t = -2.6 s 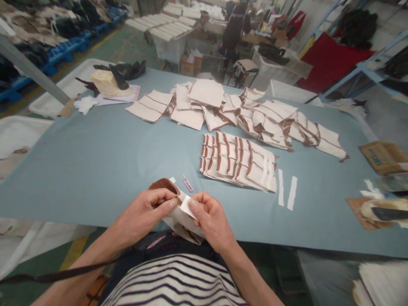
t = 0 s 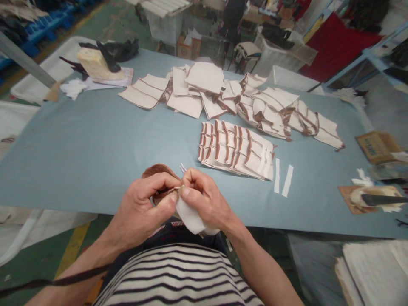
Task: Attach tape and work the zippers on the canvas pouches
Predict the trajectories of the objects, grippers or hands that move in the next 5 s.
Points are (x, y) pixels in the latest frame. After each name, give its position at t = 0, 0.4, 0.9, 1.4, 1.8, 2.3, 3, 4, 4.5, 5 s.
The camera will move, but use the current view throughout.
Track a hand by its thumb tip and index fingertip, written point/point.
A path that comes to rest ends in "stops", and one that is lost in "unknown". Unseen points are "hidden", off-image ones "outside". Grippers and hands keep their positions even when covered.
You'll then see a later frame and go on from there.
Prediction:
canvas pouch with brown lining: (171, 192) (174, 205) (169, 202) (175, 219) (182, 225) (186, 214) (183, 205) (190, 201) (185, 218) (190, 207)
white tape strip: (190, 216) (194, 215) (193, 236) (200, 254) (198, 271) (212, 266) (206, 255) (211, 252) (214, 261) (209, 289)
left hand: (176, 194)/(181, 200) (176, 193)/(182, 200) (175, 197)/(180, 207) (182, 213)/(191, 223) (184, 223)/(188, 233) (189, 212)/(195, 225) (179, 200)/(192, 201) (185, 205)/(189, 215) (195, 218)/(176, 223) (189, 214)/(172, 234)
right hand: (177, 190)/(188, 195) (181, 191)/(190, 195) (179, 195)/(186, 197) (191, 212)/(197, 212) (200, 232)/(203, 224) (206, 207)/(200, 190) (192, 206)/(205, 207) (208, 210)/(206, 215) (200, 229)/(207, 220) (204, 217)/(204, 225)

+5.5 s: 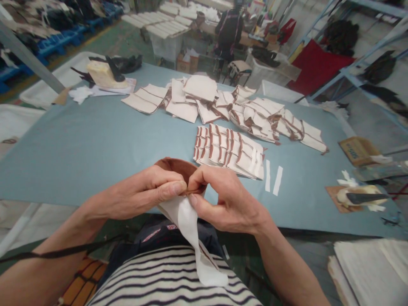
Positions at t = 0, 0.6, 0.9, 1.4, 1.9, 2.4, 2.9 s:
canvas pouch with brown lining: (176, 191) (173, 192) (170, 193) (168, 194) (161, 194) (158, 200) (166, 192)
white tape strip: (194, 240) (191, 248) (181, 249) (175, 250) (189, 285) hidden hidden
left hand: (185, 190)/(164, 208) (179, 202)/(171, 221) (169, 205)/(160, 224) (169, 209)/(154, 231) (184, 242)/(155, 272) (188, 244)/(163, 286) (198, 235)/(187, 274)
right hand: (194, 195)/(196, 198) (193, 191)/(193, 204) (182, 196)/(192, 215) (166, 206)/(181, 218) (183, 248)/(179, 221) (166, 251)/(182, 223) (176, 233)/(189, 215)

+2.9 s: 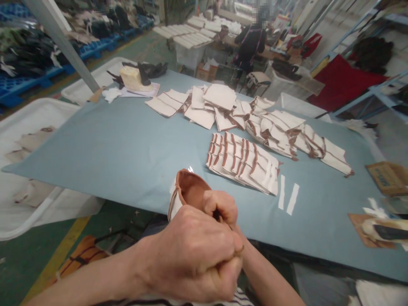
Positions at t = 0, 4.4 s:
stack of canvas pouches: (242, 163) (251, 143)
right hand: (196, 239)/(204, 221) (221, 171)/(230, 160)

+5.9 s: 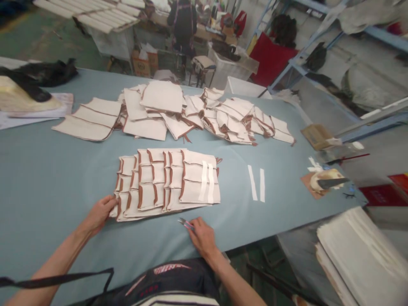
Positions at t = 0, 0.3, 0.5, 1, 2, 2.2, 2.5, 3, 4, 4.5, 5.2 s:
stack of canvas pouches: (167, 182) (167, 185) (164, 187) (162, 190) (166, 190) (168, 189) (169, 190) (165, 194) (163, 198) (169, 200) (169, 200)
pink thread snips: (187, 224) (194, 223) (200, 225) stops
canvas pouch with brown zipper trim: hidden hidden hidden (107, 211) (75, 216) (75, 216) (75, 216) (75, 216) (75, 216) (80, 218) outside
left hand: (127, 195)/(126, 195) (123, 199)/(125, 197) (124, 202)/(128, 198) (94, 220)/(98, 217) (120, 222)/(120, 220) (113, 225)/(112, 222) (102, 221)/(99, 217) (147, 203)/(146, 200) (122, 212)/(122, 215) (73, 223)/(66, 221) outside
right hand: (189, 225)/(191, 226) (186, 225)/(186, 218) (129, 236)/(126, 212) (130, 224)/(121, 207) (162, 213)/(151, 209) (167, 212)/(158, 207) (167, 216)/(160, 208) (153, 219)/(150, 209) (159, 220)/(157, 210) (159, 242)/(162, 239) (119, 259)/(127, 256)

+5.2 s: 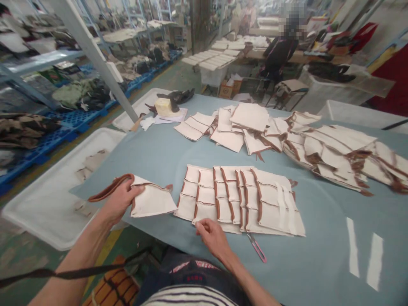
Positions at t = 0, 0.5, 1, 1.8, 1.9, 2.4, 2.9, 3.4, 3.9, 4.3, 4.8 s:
canvas pouch with brown zipper trim: (142, 196) (217, 213) (259, 282) (241, 290) (239, 292) outside (245, 304) outside outside (246, 302) (251, 305)
left hand: (148, 188)/(142, 188) (181, 208)/(179, 219) (236, 259)/(238, 247) (235, 286)/(237, 297) (234, 289)/(237, 300) (242, 303)/outside (241, 294)/(240, 305) (240, 282)/(240, 271) (236, 277)/(231, 290) (239, 270)/(231, 275) (239, 277)/(235, 285)
right hand: (193, 223)/(195, 226) (238, 251)/(229, 243) outside/(276, 305) (255, 300)/(249, 294) (251, 298)/(251, 301) outside outside (259, 297)/outside (247, 277)/(245, 290) (239, 264)/(242, 271) (250, 269)/(244, 270)

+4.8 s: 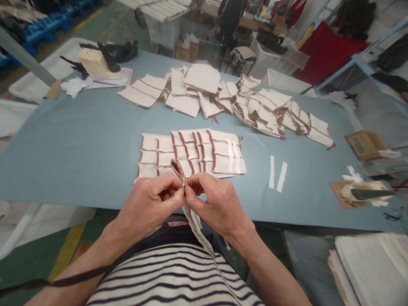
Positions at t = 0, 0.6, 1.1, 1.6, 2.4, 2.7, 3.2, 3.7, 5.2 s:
canvas pouch with brown zipper trim: (191, 210) (189, 213) (190, 211) (189, 212) (191, 207) (191, 207) (191, 206) (187, 210) (189, 225)
left hand: (179, 193)/(178, 202) (175, 188)/(165, 200) (178, 191)/(175, 203) (175, 189)/(173, 201) (177, 194)/(179, 207) (175, 191)/(185, 189) (178, 194)/(186, 192) (181, 202)/(190, 211) (175, 208)/(180, 220)
right hand: (190, 188)/(186, 191) (185, 188)/(183, 193) (189, 188)/(186, 190) (187, 188)/(181, 192) (196, 194)/(191, 200) (197, 198)/(192, 206) (201, 198)/(195, 206) (196, 199)/(193, 202) (191, 208)/(193, 211)

